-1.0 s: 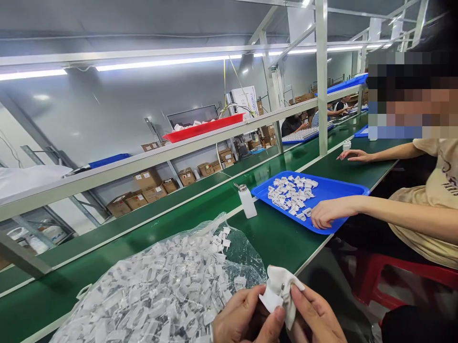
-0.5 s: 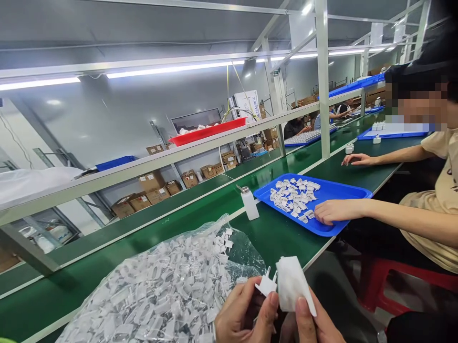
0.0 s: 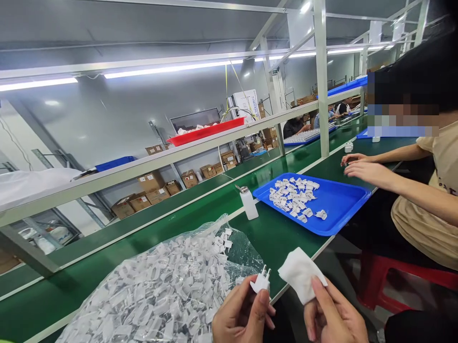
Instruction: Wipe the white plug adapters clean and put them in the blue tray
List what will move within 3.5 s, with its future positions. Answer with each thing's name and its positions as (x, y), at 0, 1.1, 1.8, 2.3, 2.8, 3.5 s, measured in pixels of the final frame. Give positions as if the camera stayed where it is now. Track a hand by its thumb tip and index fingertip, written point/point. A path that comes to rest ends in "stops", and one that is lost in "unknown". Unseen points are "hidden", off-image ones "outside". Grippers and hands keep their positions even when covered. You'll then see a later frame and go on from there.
white wiping cloth: (301, 273) (327, 226) (267, 220) (269, 224) stops
left hand: (266, 284)/(259, 275) (291, 209)/(285, 194) (253, 203)/(249, 199) (253, 214)/(255, 203) stops
right hand: (307, 276)/(299, 275) (333, 215)/(327, 234) (270, 213)/(267, 214) (275, 213)/(271, 212) stops

